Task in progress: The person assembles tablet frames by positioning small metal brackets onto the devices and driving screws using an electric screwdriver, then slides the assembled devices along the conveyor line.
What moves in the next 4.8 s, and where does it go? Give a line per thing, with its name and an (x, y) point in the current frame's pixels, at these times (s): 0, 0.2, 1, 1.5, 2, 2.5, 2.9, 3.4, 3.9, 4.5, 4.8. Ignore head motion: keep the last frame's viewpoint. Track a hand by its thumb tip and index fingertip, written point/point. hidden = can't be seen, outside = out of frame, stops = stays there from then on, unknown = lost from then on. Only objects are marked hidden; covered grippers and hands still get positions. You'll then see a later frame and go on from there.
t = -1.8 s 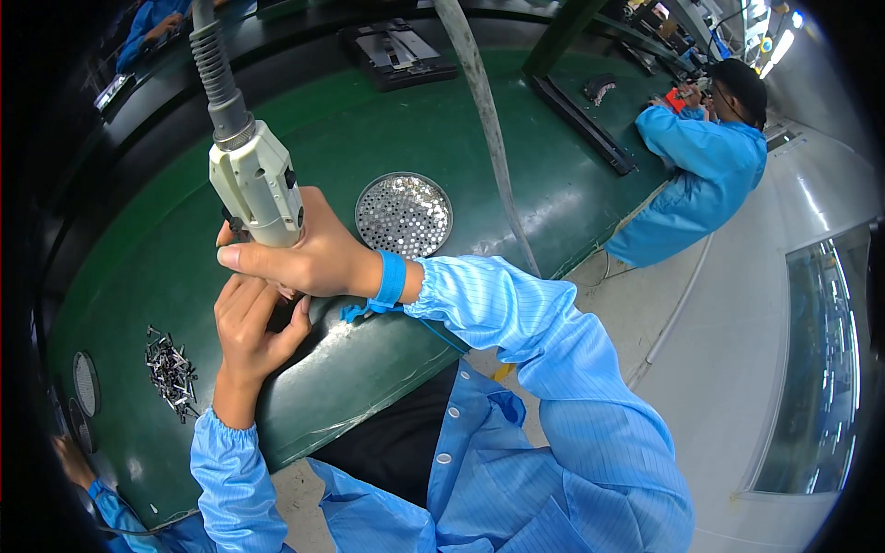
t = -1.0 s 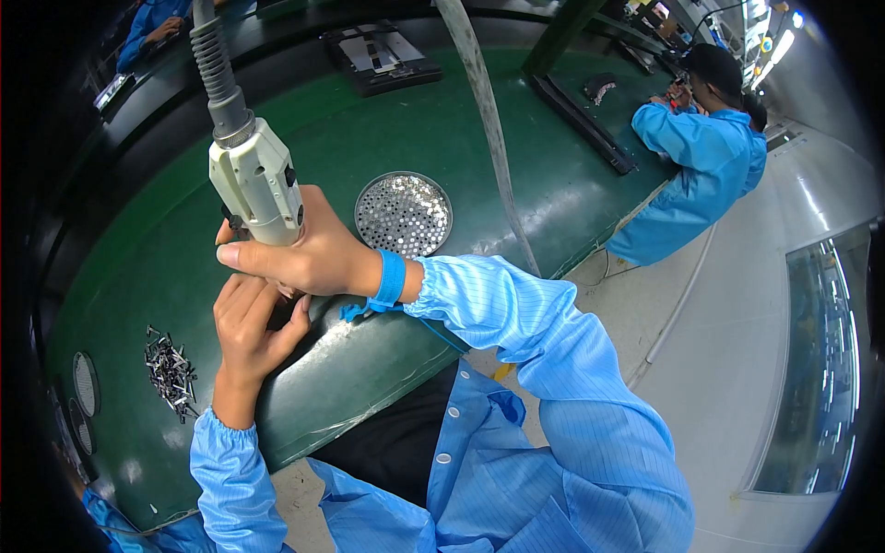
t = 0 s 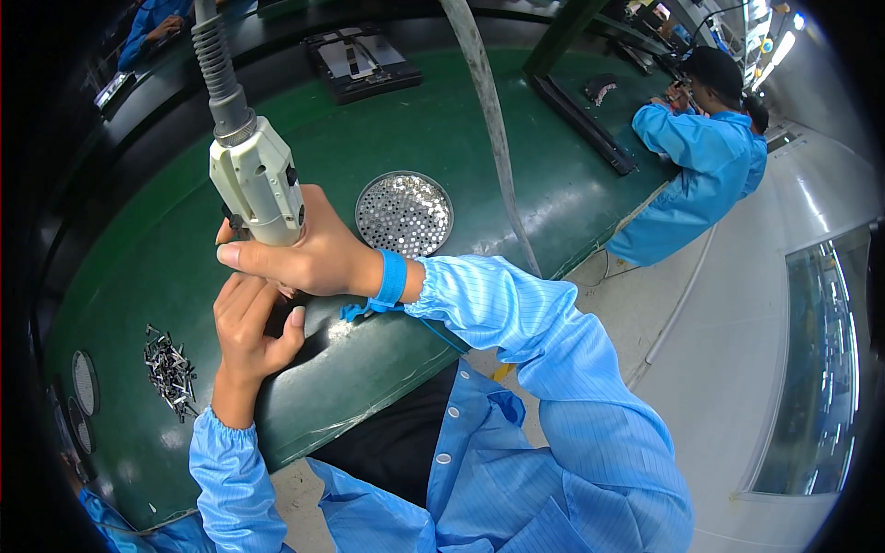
pale green electric screwdriver: (257, 182) (257, 184) (231, 207) (210, 235) (244, 201) (356, 100) (347, 114) (343, 115) stops
black tablet frame with silver panels: (362, 62) (362, 62) (362, 62) (314, 78) (256, 73) (272, 326) (311, 344) stops
small metal bracket: hidden hidden hidden hidden hidden hidden hidden (159, 314) (179, 252) (224, 263) (228, 268)
left hand: (298, 303)/(290, 292) (297, 300)/(289, 288) (241, 121)/(227, 116) (318, 76)/(276, 94) (223, 71)/(212, 94) (239, 349)/(216, 352) (231, 367)/(202, 368) (154, 310)/(147, 307) (168, 272)/(169, 253) (216, 277)/(219, 268) (220, 279)/(224, 270)
right hand: (232, 261)/(230, 244) (231, 259)/(230, 239) (232, 259)/(240, 233) (229, 268)/(219, 230) (245, 244)/(258, 221) (303, 145)/(296, 154) (301, 148)/(293, 142) (293, 154)/(288, 150) (286, 156)/(278, 149) (289, 159)/(279, 153) (287, 153)/(282, 145)

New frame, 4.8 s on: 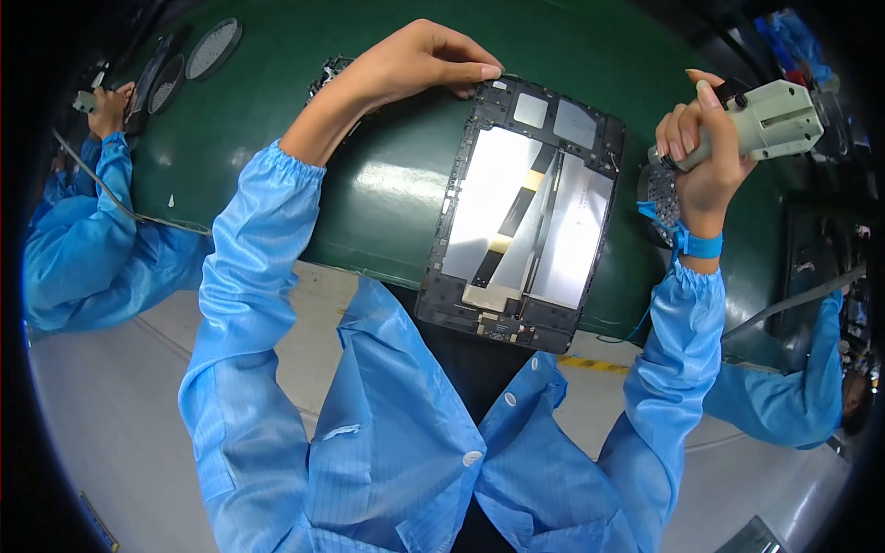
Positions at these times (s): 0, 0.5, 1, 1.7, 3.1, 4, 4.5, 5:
pale green electric screwdriver: (758, 126) (731, 59) (718, 69) (702, 46) (815, 195) (748, 161) (761, 178) (749, 179)
black tablet frame with silver panels: (524, 214) (524, 214) (524, 214) (524, 214) (554, 243) hidden hidden hidden
small metal bracket: (509, 75) (539, 146) (533, 150) (527, 152) hidden hidden hidden hidden
left hand: (496, 75)/(498, 72) (528, 148)/(530, 150) (524, 140)/(530, 144) (519, 137)/(524, 149) (491, 374)/(517, 322) (584, 36)/(585, 14) (554, 122)/(550, 111) (551, 118)/(544, 112)
right hand: (706, 90)/(687, 70) (634, 26)/(565, 9) (616, 37)/(541, 27) (590, 20)/(516, 26) (779, 157)/(751, 126) (722, 144)/(705, 124) (713, 146)/(703, 128) (714, 143)/(703, 126)

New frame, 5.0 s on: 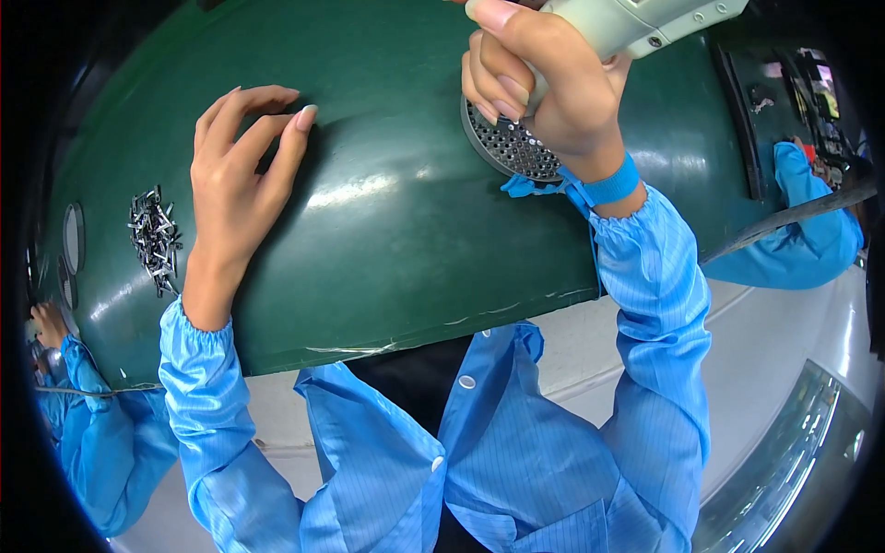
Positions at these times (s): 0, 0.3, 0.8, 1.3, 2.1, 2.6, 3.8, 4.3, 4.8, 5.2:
pale green electric screwdriver: (622, 21) (606, 23) (588, 28) (578, 16) outside hidden hidden hidden hidden hidden
round perforated screw tray: (512, 135) (512, 135) (512, 135) (512, 135) (512, 135) (512, 135) (522, 95) (498, 50) (508, 66) (523, 66)
left hand: (306, 120)/(296, 120) (308, 120)/(295, 120) (305, 119)/(293, 120) (305, 115)/(296, 117) (320, 127)/(317, 110) (330, 128)/(332, 104) (324, 126)/(326, 107) (312, 119)/(292, 139) (278, 151)/(242, 209) (271, 152)/(237, 213)
right hand: (482, 1)/outside outside outside outside (262, 37)/(270, 27) outside (485, 132)/(606, 41) (460, 90)/(575, 0) (452, 83)/outside outside

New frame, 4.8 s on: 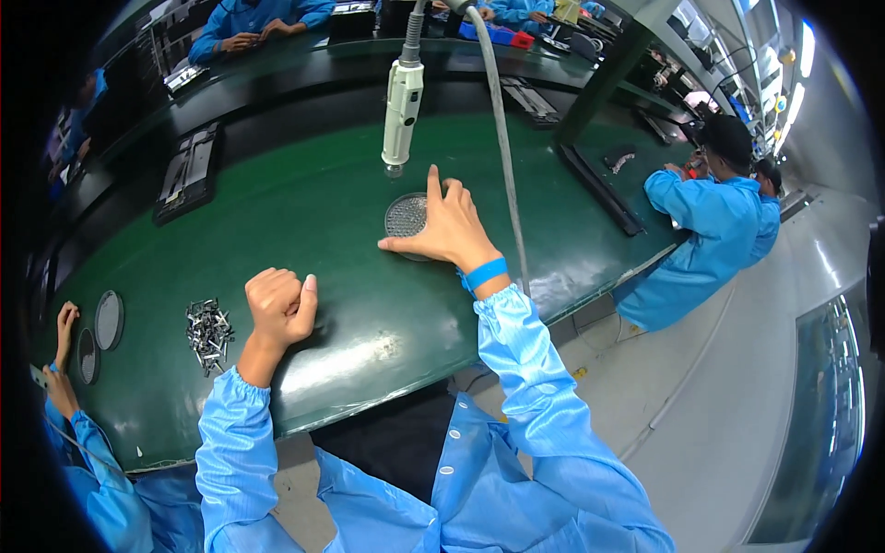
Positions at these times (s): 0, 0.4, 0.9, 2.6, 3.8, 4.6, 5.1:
left hand: (311, 278)/(289, 309) (309, 276)/(288, 308) (315, 270)/(297, 308) (313, 269)/(299, 304) (349, 309)/(318, 326) unknown
right hand: (393, 244)/(445, 171) (453, 170)/(453, 167) (501, 153)/(511, 183) (493, 151)/(500, 146) (471, 141)/(474, 153) (462, 139)/(477, 150) (480, 123)/(489, 145)

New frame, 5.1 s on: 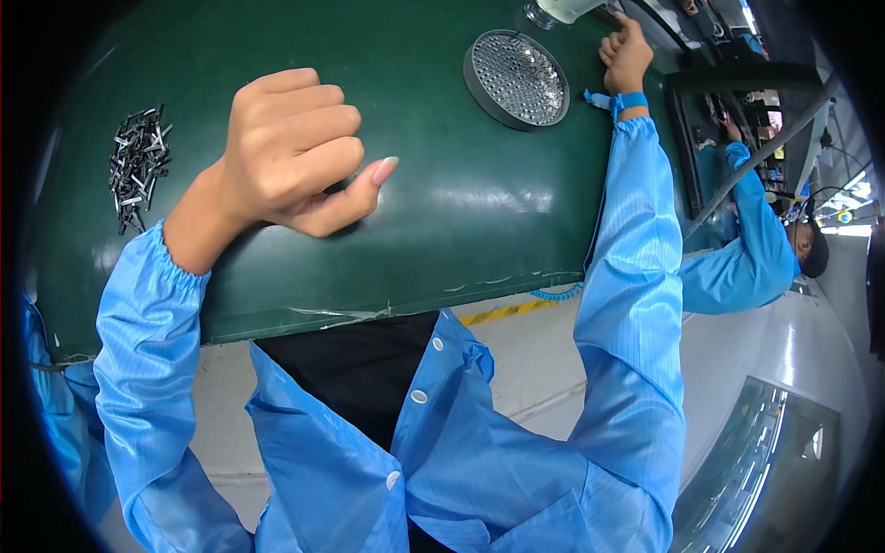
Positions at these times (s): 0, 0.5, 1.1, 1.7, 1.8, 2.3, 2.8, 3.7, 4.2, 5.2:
pale green electric screwdriver: (564, 8) (564, 8) (564, 8) (564, 8) (564, 8) (564, 8) (643, 5) (654, 25) (640, 30) (665, 14)
left hand: (372, 154)/(308, 169) (380, 148)/(320, 159) (379, 163)/(319, 173) (383, 171)/(335, 166) (384, 168)/(348, 161) (379, 163)/(372, 149) (398, 162)/(368, 156) (416, 159)/(374, 156) (428, 155)/(368, 151) unknown
right hand: (625, 16)/(624, 43) (656, 38)/(661, 71) (703, 87)/(661, 37) (730, 80)/(660, 6) (731, 79)/(655, 5) (727, 84)/outside (593, 31)/(610, 20) (571, 53)/(591, 18) (592, 45)/(601, 15) outside

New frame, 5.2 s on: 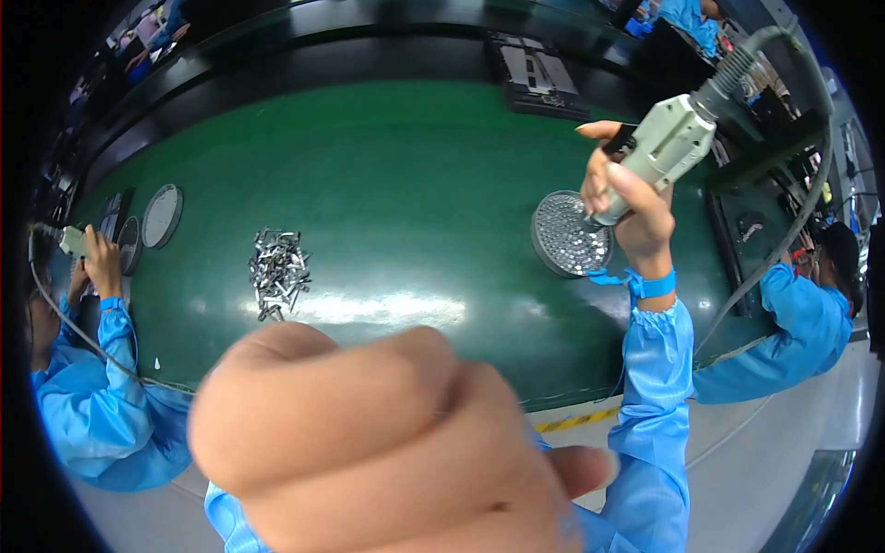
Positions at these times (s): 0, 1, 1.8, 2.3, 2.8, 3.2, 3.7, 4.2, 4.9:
pale green electric screwdriver: (661, 152) (651, 174) (687, 165) (679, 163) (681, 163) (675, 158) (674, 158) (682, 158) (483, 115)
black tablet frame with silver panels: (536, 76) (511, 74) (442, 183) (440, 345) stops
small metal bracket: hidden hidden hidden hidden (291, 310) (288, 281) (392, 227) (396, 231) (409, 254)
left hand: (573, 399)/(522, 470) (497, 65)/(452, 76) (394, 181)/(374, 191) (268, 318)/(264, 311) (288, 304)/(278, 295) (278, 281)/(271, 275) (383, 232)/(380, 236) (384, 232)/(382, 227) (394, 256)/(406, 253)
right hand: (604, 169)/(589, 130) (596, 168)/(599, 160) (637, 154)/(631, 147) (623, 158)/(612, 145) (623, 162)/(611, 147) (615, 157)/(605, 145) (613, 159)/(602, 147) (628, 159)/(606, 147) (411, 142)/(361, 158)

